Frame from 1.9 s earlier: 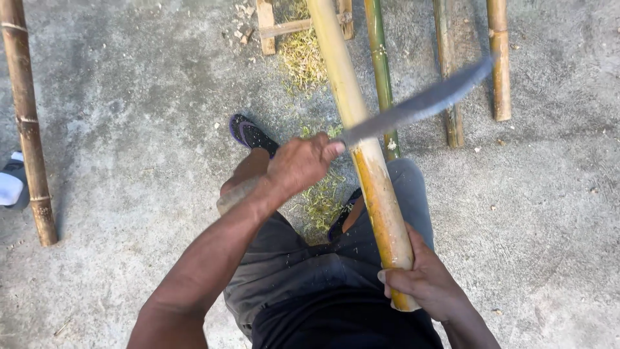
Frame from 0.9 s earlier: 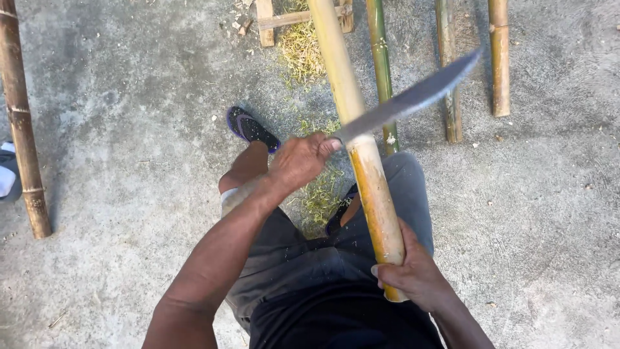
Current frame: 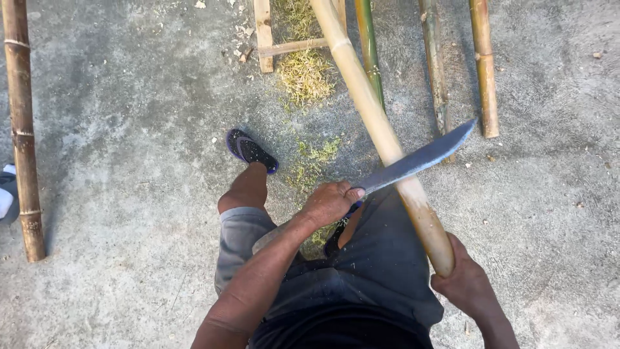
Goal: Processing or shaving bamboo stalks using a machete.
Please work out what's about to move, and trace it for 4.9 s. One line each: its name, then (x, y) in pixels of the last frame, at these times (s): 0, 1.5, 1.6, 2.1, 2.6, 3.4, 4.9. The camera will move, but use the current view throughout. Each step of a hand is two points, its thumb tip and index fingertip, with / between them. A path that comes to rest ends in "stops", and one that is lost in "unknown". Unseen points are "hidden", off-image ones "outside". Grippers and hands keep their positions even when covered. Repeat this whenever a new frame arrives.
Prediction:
machete with wooden handle: (376, 180) (327, 160) (324, 162) (323, 152) (324, 96) (333, 101) (342, 116)
pale shaved bamboo pole: (376, 121) (335, 89) (334, 83) (340, 79) (328, 96) (330, 102) (332, 110)
left hand: (361, 189)/(350, 198) (305, 194)/(302, 211) (304, 196)/(299, 213) (306, 190)/(305, 202) (307, 133)/(303, 148) (323, 108)/(314, 121) (332, 121)/(319, 130)
right hand: (435, 277)/(449, 230) (344, 193)/(352, 183) (336, 176)/(346, 166) (342, 167)/(356, 154) (334, 180)/(342, 172) (353, 160)/(344, 162) (335, 160)/(346, 155)

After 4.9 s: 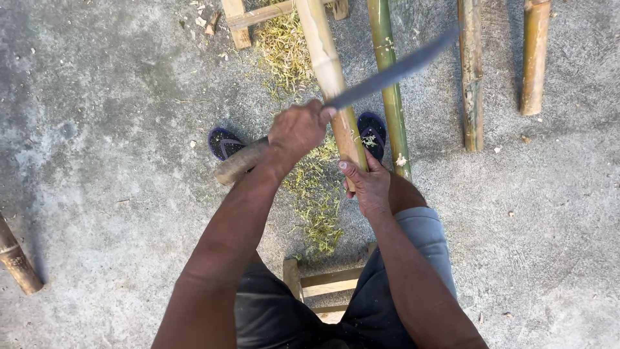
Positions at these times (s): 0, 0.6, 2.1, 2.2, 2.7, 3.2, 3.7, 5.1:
machete with wooden handle: (347, 97) (338, 87) (342, 97) (345, 97) (373, 94) (362, 82) (370, 98) (340, 57)
pale shaved bamboo pole: (332, 85) (333, 91) (341, 83) (342, 81) (360, 75) (342, 55) (345, 57) (351, 77)
left hand: (333, 110)/(316, 117) (323, 103)/(308, 115) (330, 119)/(320, 129) (331, 119)/(322, 129) (345, 122)/(329, 131) (336, 92)/(323, 103) (350, 108)/(336, 109) (334, 73)/(320, 86)
right hand: (341, 164)/(353, 145) (340, 164)/(354, 145) (360, 164)/(359, 156) (360, 160)/(357, 158) (389, 164)/(381, 157) (372, 170)/(381, 152) (366, 174)/(378, 152) (363, 174)/(378, 151)

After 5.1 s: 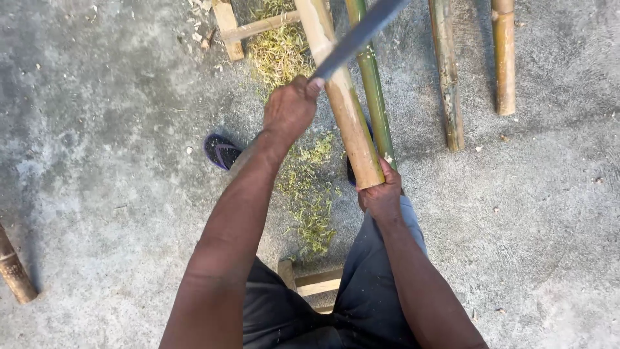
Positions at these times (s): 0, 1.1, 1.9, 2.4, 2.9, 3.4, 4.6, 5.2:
machete with wooden handle: (327, 66) (351, 72) (350, 82) (372, 112) (357, 78) (392, 123) (403, 169) hidden
pale shaved bamboo pole: (339, 85) (346, 83) (349, 82) (351, 81) (365, 76) (360, 68) (346, 70) (368, 73)
left hand: (322, 80)/(311, 93) (327, 78)/(314, 91) (339, 106)/(328, 120) (351, 138)/(333, 143) (344, 103)/(326, 119) (366, 146)/(343, 146) (369, 192)/(350, 185) unknown
right hand: (354, 176)/(367, 154) (367, 162)/(368, 147) (375, 158)/(370, 149) (386, 153)/(372, 147) (395, 156)/(381, 147) (393, 147)/(382, 145) (377, 164)/(380, 159) (392, 155)/(389, 154)

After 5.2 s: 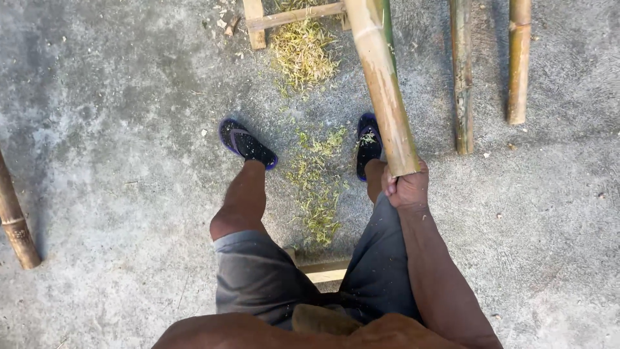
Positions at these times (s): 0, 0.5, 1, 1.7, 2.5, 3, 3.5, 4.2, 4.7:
machete with wooden handle: hidden hidden (356, 66) (357, 76) (359, 92) (363, 106) (337, 42) (377, 106) (375, 105)
pale shaved bamboo pole: (381, 80) (361, 74) (344, 59) (343, 65) (345, 66) (352, 65) stops
right hand: (398, 159)/(395, 157) (378, 161)/(372, 161) (366, 166)/(361, 151) (357, 167)/(359, 149) (361, 164)/(362, 144) (367, 161)/(366, 152) (367, 161)/(364, 148) (374, 157)/(368, 151) (377, 155)/(367, 157)

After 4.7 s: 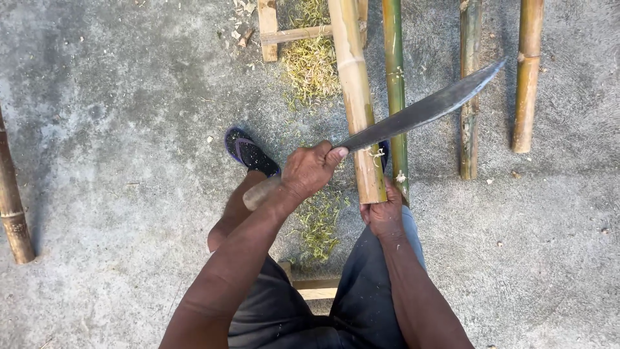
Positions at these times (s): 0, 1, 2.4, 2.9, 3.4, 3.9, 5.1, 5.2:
machete with wooden handle: (376, 133) (382, 141) (376, 140) (353, 67) (397, 162) (368, 90) (387, 135) (370, 100)
left hand: (346, 151)/(330, 160) (349, 156)/(332, 165) (349, 157)/(331, 169) (341, 82)/(325, 99) (367, 174)/(348, 177) (343, 107)/(330, 121) (349, 149)/(335, 159) (343, 125)/(330, 141)
right hand: (375, 181)/(365, 181) (372, 182)/(366, 179) (364, 188)/(363, 173) (364, 189)/(364, 173) (372, 181)/(366, 186) stops

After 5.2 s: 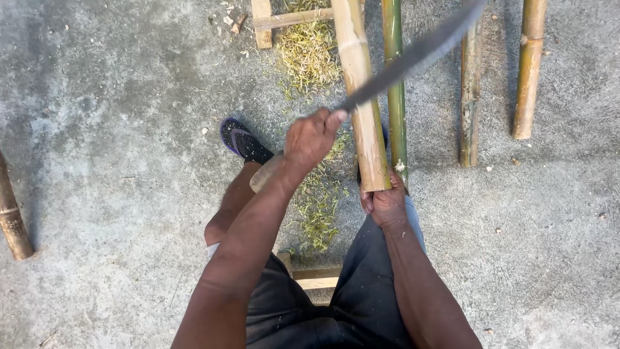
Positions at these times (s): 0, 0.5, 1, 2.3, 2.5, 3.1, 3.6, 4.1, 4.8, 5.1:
machete with wooden handle: (370, 89) (367, 75) (386, 103) (380, 114) (389, 126) (379, 138) (382, 138) (362, 111) (363, 127) (369, 139)
pale shaved bamboo pole: (359, 87) (357, 88) (360, 88) (359, 94) (359, 88) (352, 92) (353, 91) (351, 91) (352, 103) (348, 107)
left hand: (342, 117)/(329, 132) (347, 99)/(335, 115) (352, 126)/(340, 139) (354, 139)/(340, 150) (358, 142)/(341, 155) (355, 154)/(334, 158) (353, 154)/(336, 162) (343, 132)/(326, 145) (341, 150)/(325, 154) (343, 154)/(322, 158)
right hand: (373, 172)/(368, 174) (371, 173)/(365, 173) (375, 168)/(367, 171) (371, 168)/(367, 162) (367, 169)/(366, 158) (355, 178)/(361, 154) (359, 172)/(361, 154) (358, 174)/(363, 154) (357, 178)/(360, 161) (352, 171)/(351, 162)

